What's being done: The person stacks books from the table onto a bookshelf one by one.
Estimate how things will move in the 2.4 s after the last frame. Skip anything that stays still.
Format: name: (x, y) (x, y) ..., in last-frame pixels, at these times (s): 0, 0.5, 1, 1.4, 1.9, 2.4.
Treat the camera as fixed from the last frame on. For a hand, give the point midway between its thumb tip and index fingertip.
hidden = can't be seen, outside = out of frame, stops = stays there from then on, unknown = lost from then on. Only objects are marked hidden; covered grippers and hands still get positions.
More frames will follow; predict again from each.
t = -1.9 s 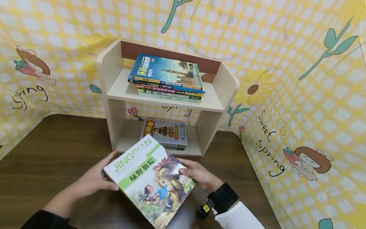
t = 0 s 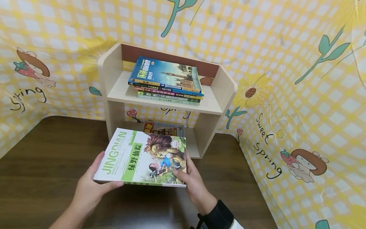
green and white book with lion cover: (144, 158) (145, 153) (150, 142) (160, 122) (169, 95) (170, 87)
left hand: (108, 166) (107, 163) (111, 155) (120, 132) (132, 100) (134, 89)
right hand: (175, 158) (175, 162) (184, 155) (194, 134) (199, 107) (197, 98)

